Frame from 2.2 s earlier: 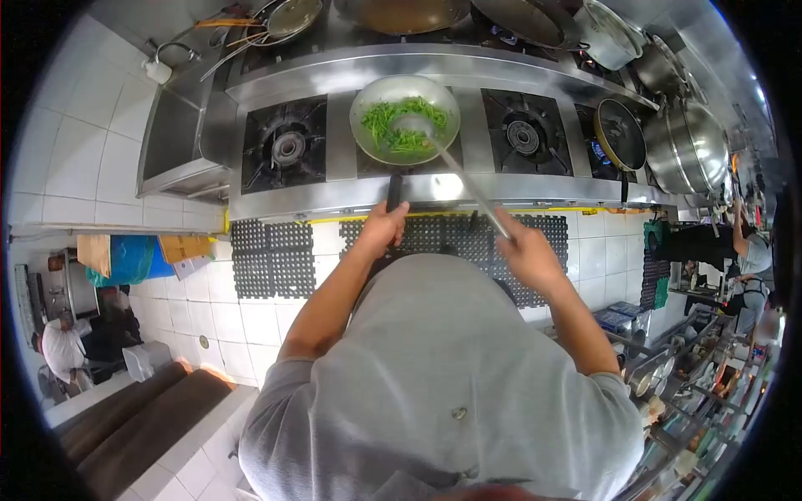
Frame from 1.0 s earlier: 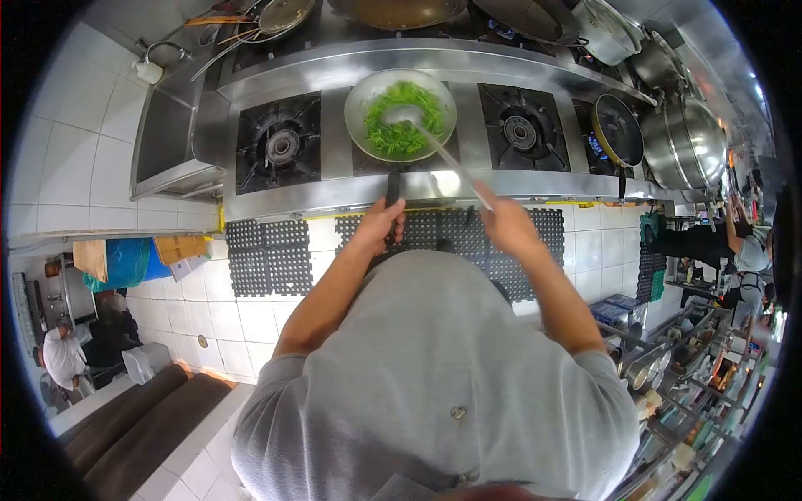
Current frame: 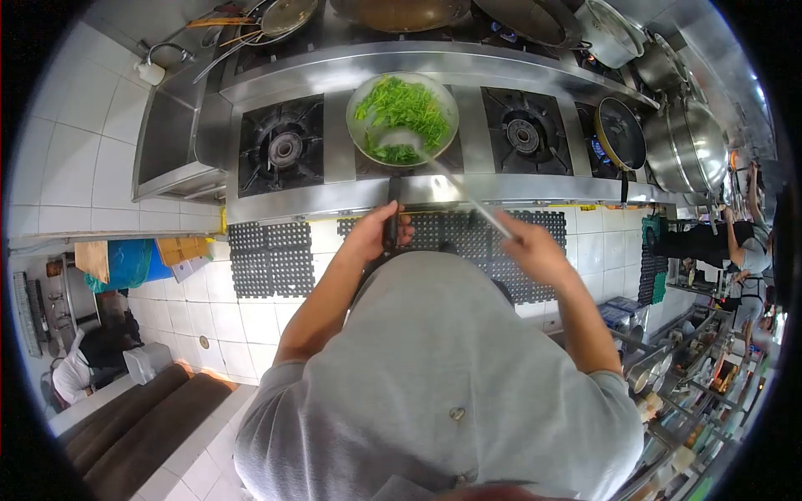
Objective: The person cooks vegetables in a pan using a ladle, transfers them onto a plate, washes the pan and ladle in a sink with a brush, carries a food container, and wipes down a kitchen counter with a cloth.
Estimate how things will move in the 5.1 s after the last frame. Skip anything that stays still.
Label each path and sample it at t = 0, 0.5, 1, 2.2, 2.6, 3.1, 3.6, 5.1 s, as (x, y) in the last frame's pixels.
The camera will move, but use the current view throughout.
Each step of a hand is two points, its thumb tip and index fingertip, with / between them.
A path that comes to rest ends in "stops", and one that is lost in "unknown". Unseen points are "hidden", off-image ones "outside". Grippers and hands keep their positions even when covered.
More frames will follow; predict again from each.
long metal ladle: (442, 173) (444, 167) (443, 157) (430, 167) (438, 168) (441, 164) (450, 158) (439, 161)
right hand: (500, 243)/(495, 207) (502, 230)/(496, 199) (494, 220)/(488, 191) (484, 235)/(477, 204) (483, 234)/(483, 202) (486, 236)/(482, 203) (489, 241)/(491, 209) (497, 224)/(493, 193)

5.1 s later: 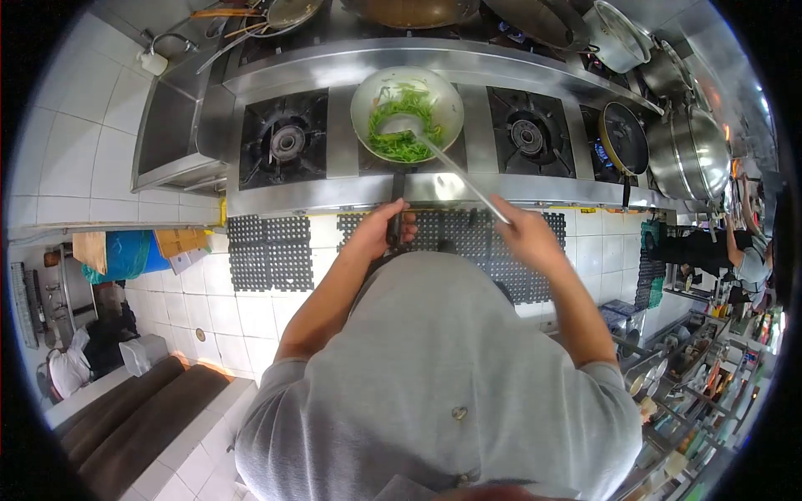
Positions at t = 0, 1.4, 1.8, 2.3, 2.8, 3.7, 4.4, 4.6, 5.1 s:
silver frying pan with black handle: (406, 115) (422, 120) (405, 114) (408, 118) (406, 133) (406, 117) stops
long metal ladle: (445, 159) (477, 173) (462, 182) (458, 141) (483, 195) (452, 185) (440, 174) (443, 173) (454, 170)
green vegetables: (405, 127) (421, 111) (400, 117) (405, 125) (411, 141) (405, 119) (398, 114) stops
left hand: (398, 200)/(408, 207) (412, 211)/(399, 229) (398, 207)/(390, 222) (402, 202)/(397, 214) (407, 222)/(400, 233) (407, 206)/(402, 212) (382, 224)/(389, 230) (384, 208)/(403, 214) (389, 201)/(408, 215)
right hand: (501, 225)/(498, 194) (530, 246)/(526, 211) (514, 257)/(510, 224) (480, 212)/(483, 186) (546, 263)/(538, 225) (496, 249)/(495, 218) (486, 246)/(487, 213) (489, 242)/(489, 209) (509, 233)/(506, 200)

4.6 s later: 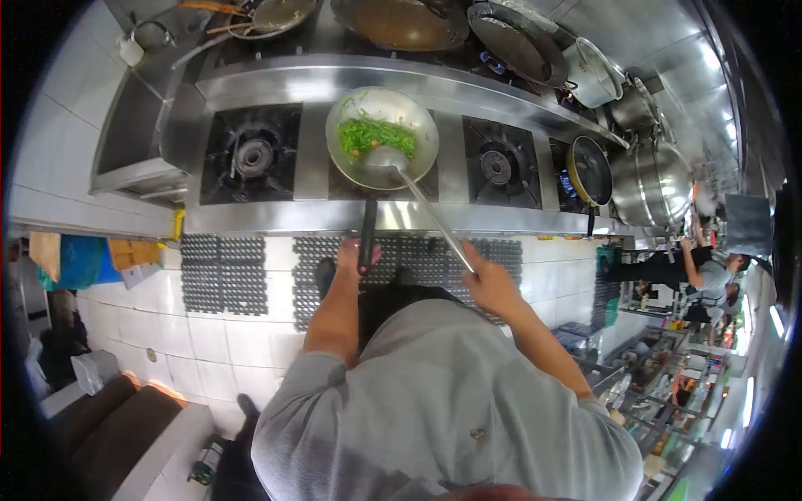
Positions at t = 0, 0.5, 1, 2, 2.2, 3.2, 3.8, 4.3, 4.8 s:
long metal ladle: (424, 203) (436, 201) (420, 177) (414, 192) (434, 183) (431, 176) (446, 180) (428, 189) (443, 200)
left hand: (351, 235)/(370, 241) (361, 228)/(380, 244) (382, 220)/(387, 239) (371, 218)/(384, 237) (363, 216)/(384, 235) (342, 217)/(338, 213) (381, 224)/(386, 239) (387, 219)/(385, 238) (376, 220)/(392, 236)
right hand: (469, 275)/(469, 241) (489, 266)/(486, 233) (443, 229)/(442, 199) (470, 259)/(465, 228) (481, 245)/(475, 216) (471, 236)/(469, 210) (463, 238)/(464, 212) (464, 255)/(461, 224) (485, 261)/(480, 233)

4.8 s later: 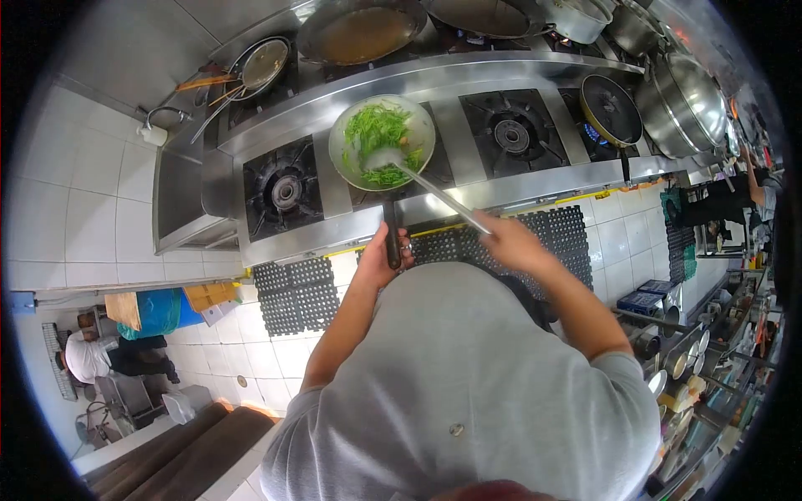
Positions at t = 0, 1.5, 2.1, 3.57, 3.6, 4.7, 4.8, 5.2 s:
silver frying pan with black handle: (382, 143) (381, 144) (381, 143) (382, 143) (382, 144) (381, 143) (381, 143) (379, 167)
long metal ladle: (429, 187) (404, 177) (415, 192) (435, 191) (440, 187) (408, 175) (428, 186) (427, 190)
green vegetables: (378, 138) (382, 131) (374, 132) (381, 141) (381, 144) (384, 157) (388, 158) (385, 177)
left hand: (381, 220)/(401, 231) (383, 224)/(401, 231) (384, 225)/(402, 232) (388, 223)/(402, 231) (388, 223)/(402, 232) (384, 223)/(398, 231) (384, 221)/(399, 228) (380, 246)/(373, 268)
right hand: (486, 235)/(478, 208) (459, 227)/(450, 199) (479, 245)/(465, 217) (493, 238)/(483, 210) (500, 235)/(490, 208) (456, 227)/(451, 201) (490, 237)/(480, 210) (496, 246)/(484, 211)

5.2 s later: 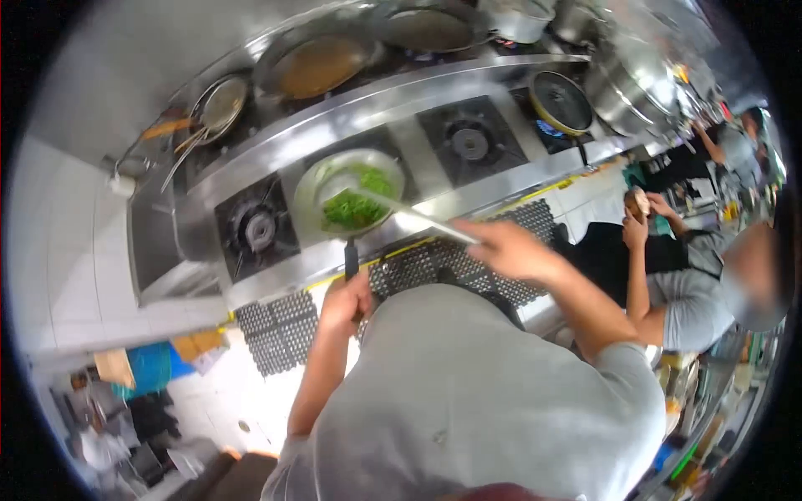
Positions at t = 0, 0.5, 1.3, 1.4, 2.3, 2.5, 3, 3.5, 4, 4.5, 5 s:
silver frying pan with black handle: (350, 193) (343, 162) (349, 180) (345, 169) (346, 173) (348, 176) (342, 165) (331, 166) (321, 161) (331, 167) (358, 153)
long metal ladle: (401, 208) (409, 207) (409, 206) (405, 211) (368, 196) (402, 199) (402, 190) (390, 194) (375, 193) (399, 201) (392, 186)
green vegetables: (356, 202) (344, 165) (343, 167) (347, 177) (349, 176) (350, 176) (339, 130) (327, 143) (314, 155) (324, 176) (336, 141)
left hand: (363, 268)/(360, 290) (364, 236)/(366, 256) (368, 266)/(365, 282) (365, 245)/(363, 261) (364, 250)/(369, 260) (368, 255)/(369, 265) (376, 272)/(374, 280) (369, 265)/(367, 271) (361, 261)/(357, 264) (366, 262)/(365, 266) (386, 257)/(382, 261)
right hand: (473, 249)/(456, 219) (480, 248)/(466, 220) (479, 250)/(464, 220) (469, 250)/(456, 222) (423, 238)/(409, 212) (485, 237)/(467, 212) (476, 247)/(465, 214) (454, 248)/(443, 218) (441, 243)/(435, 217) (459, 256)/(452, 228) (447, 248)/(429, 233)

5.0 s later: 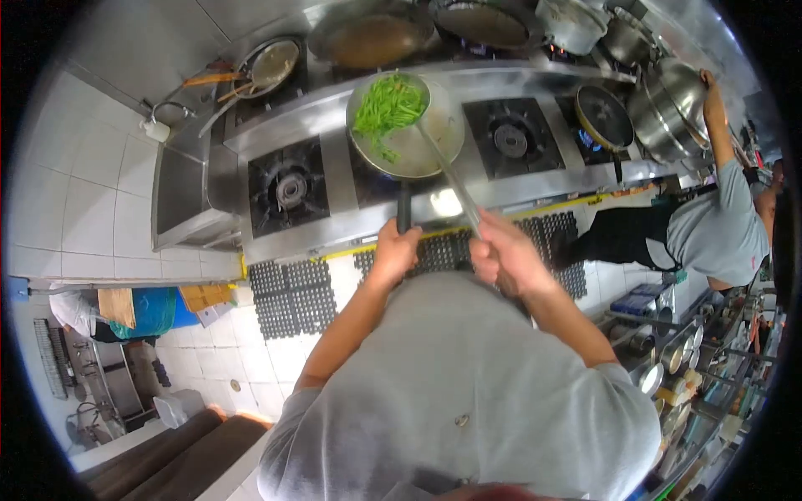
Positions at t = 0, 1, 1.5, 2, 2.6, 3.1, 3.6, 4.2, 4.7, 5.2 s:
silver frying pan with black handle: (406, 125) (386, 141) (385, 139) (383, 69) (387, 146) (401, 141) (401, 141) (401, 141) (399, 153) (524, 222)
long metal ladle: (439, 157) (447, 196) (436, 167) (459, 110) (422, 185) (460, 187) (471, 184) (455, 185) (426, 216) (518, 288)
green vegetables: (388, 108) (394, 146) (381, 108) (368, 70) (388, 153) (401, 141) (401, 141) (401, 141) (400, 148) (529, 219)
left hand: (418, 229)/(413, 233) (407, 240)/(403, 243) (408, 248)/(405, 250) (415, 194)/(406, 197) (407, 228)/(405, 233) (398, 239)/(398, 236) (404, 227)/(407, 224) (386, 217)/(401, 230) (369, 246)/(356, 253) (434, 271)/(422, 272)
right hand: (482, 224)/(466, 209) (526, 255)/(514, 222) (505, 234)/(496, 202) (480, 205)/(487, 171) (461, 212)/(460, 223) (475, 190)/(465, 203) (484, 196)/(477, 215) (470, 190)/(457, 211) (430, 236)/(420, 242) (498, 335)/(486, 326)

